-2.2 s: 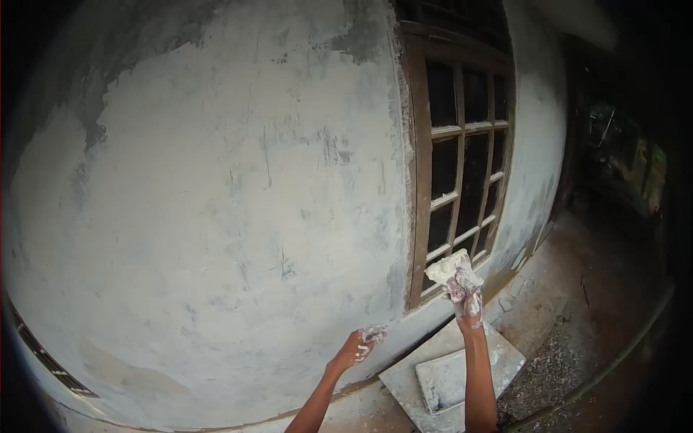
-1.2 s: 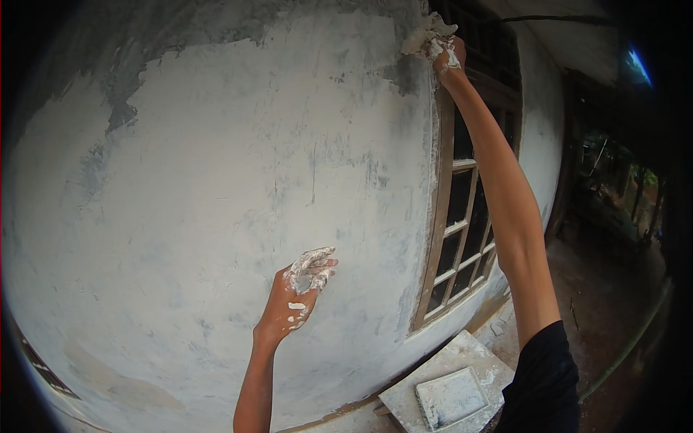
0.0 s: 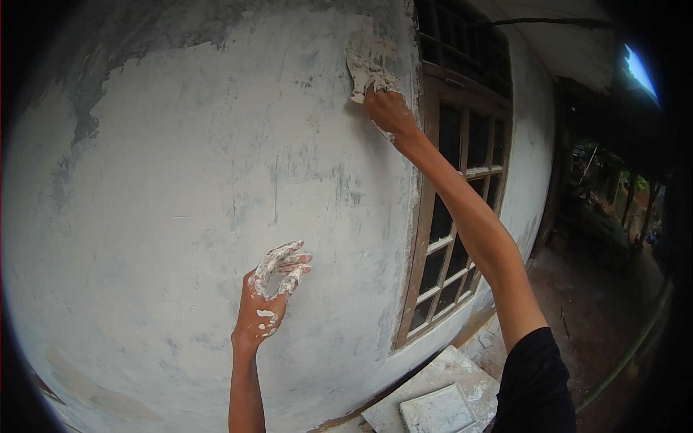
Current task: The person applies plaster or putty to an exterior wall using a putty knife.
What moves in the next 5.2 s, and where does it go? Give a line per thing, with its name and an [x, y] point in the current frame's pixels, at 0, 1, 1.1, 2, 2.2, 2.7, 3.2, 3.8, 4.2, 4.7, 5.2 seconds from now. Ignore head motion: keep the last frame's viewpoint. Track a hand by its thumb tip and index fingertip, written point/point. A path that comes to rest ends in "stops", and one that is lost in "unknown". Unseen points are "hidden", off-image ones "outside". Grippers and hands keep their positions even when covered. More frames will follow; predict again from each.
plaster-covered putty knife: [370, 80] [373, 127] [378, 121] [380, 98] [381, 115] [377, 149] [415, 98] [382, 118] [392, 60] [408, 117] [382, 104]
left hand: [301, 275]/[301, 248] [293, 224]/[293, 202] [291, 222]/[292, 200] [294, 205]/[300, 177] [294, 207]/[299, 179] [298, 202]/[302, 176] [296, 202]/[301, 169] [300, 197]/[293, 162] [308, 199]/[299, 161] stops
right hand: [373, 102]/[375, 95] [391, 149]/[390, 140] [394, 146]/[394, 136] [389, 126]/[387, 104] [386, 144]/[385, 122] [377, 178]/[379, 153] [425, 118]/[419, 107] [396, 137]/[395, 126] [400, 84]/[398, 74] [426, 131]/[419, 114] [402, 100]/[401, 93]

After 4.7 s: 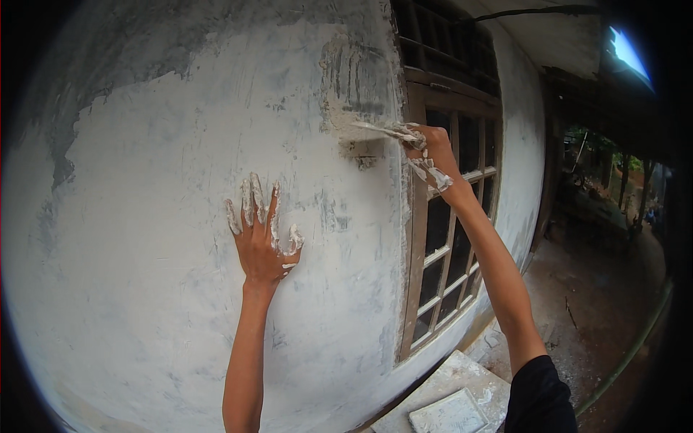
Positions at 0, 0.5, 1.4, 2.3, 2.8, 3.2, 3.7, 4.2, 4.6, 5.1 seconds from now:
plaster-covered putty knife: [392, 132] [363, 119] [355, 92] [381, 148] [362, 68] [405, 100] [340, 127] [393, 39] [355, 116] [361, 78]
right hand: [413, 146]/[403, 127] [384, 113]/[383, 106] [364, 120]/[361, 103] [400, 170]/[406, 170] [379, 88]/[372, 75] [408, 117]/[413, 113] [330, 166]/[336, 167] [394, 63]/[398, 66] [353, 142]/[354, 132] [366, 103]/[364, 91]

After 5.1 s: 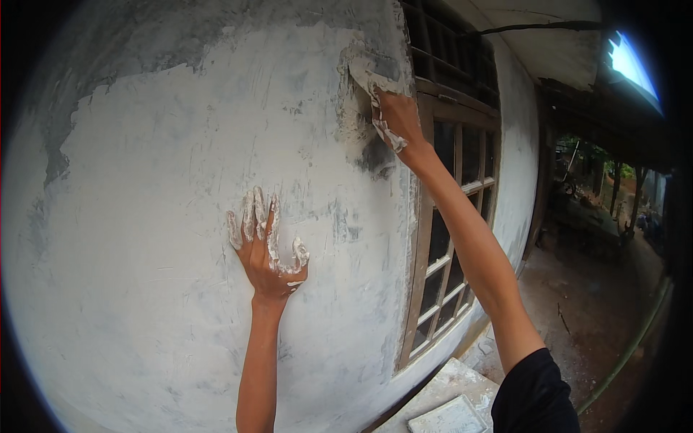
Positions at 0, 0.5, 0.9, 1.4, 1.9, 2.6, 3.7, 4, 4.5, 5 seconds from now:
plaster-covered putty knife: [374, 83] [397, 54] [384, 112] [383, 68] [382, 72] [400, 106] [371, 143] [394, 57] [385, 107] [367, 131]
right hand: [378, 109]/[376, 97] [405, 76]/[405, 71] [382, 132]/[386, 126] [391, 91]/[389, 84] [389, 92]/[385, 84] [411, 124]/[408, 117] [378, 172]/[374, 155] [400, 83]/[397, 74] [396, 128]/[391, 117] [370, 164]/[368, 150]

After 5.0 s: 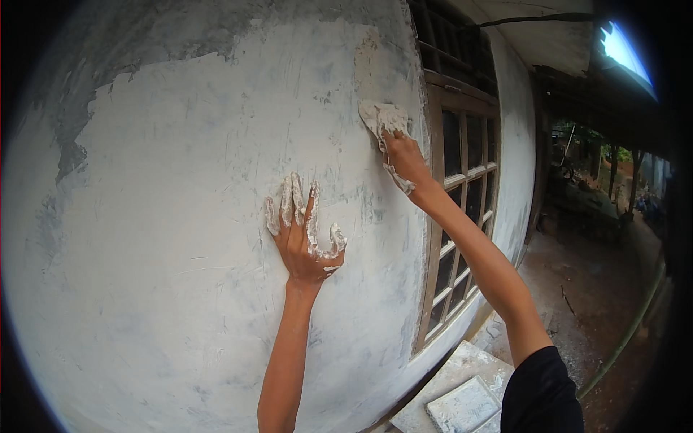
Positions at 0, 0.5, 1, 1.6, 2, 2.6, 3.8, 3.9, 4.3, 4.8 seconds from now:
plaster-covered putty knife: [383, 120] [378, 55] [401, 62] [418, 108] [382, 182] [381, 172] [401, 150] [404, 186] [391, 144] [397, 132]
left hand: [332, 226]/[315, 188] [332, 223]/[315, 185] [327, 221]/[313, 185] [322, 221]/[312, 186] [320, 221]/[307, 188] [313, 222]/[301, 190] [320, 220]/[309, 187] stops
right hand: [388, 151]/[385, 138] [385, 83]/[382, 74] [408, 87]/[404, 75] [428, 134]/[422, 115] [389, 198]/[387, 181] [390, 193]/[385, 182] [405, 182]/[400, 160] [415, 210]/[407, 188] [390, 175]/[388, 155] [402, 164]/[401, 138]

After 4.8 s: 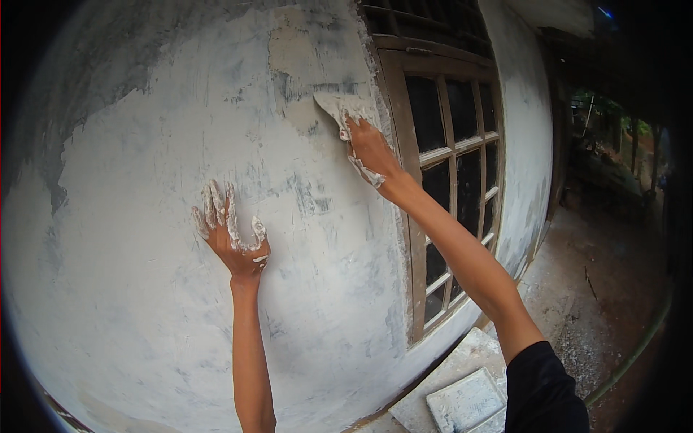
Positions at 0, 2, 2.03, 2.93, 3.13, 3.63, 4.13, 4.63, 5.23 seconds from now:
plaster-covered putty knife: [343, 110] [333, 154] [333, 162] [346, 47] [324, 6] [346, 24] [284, 73] [311, 123] [327, 93]
right hand: [354, 145]/[348, 116] [341, 181]/[328, 161] [343, 183]/[329, 163] [350, 52]/[351, 50] [328, 31]/[331, 24] [349, 51]/[351, 48] [304, 90]/[300, 82] [324, 144]/[318, 128] [350, 98]/[336, 80]

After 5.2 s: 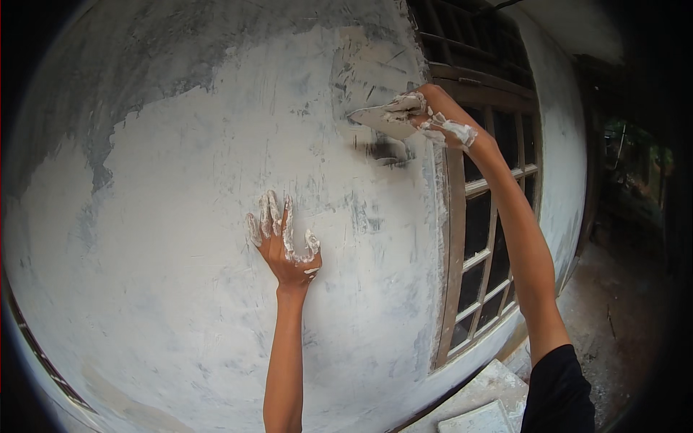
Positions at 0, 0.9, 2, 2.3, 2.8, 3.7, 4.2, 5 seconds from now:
plaster-covered putty knife: [387, 116] [380, 77] [369, 66] [368, 134] [363, 85] [408, 95] [374, 158] [421, 122]
right hand: [409, 123]/[396, 104] [391, 58]/[388, 52] [383, 95]/[378, 86] [393, 147]/[382, 127] [365, 115]/[363, 108] [416, 123]/[409, 105] [385, 187]/[376, 167] [412, 158]/[412, 140]

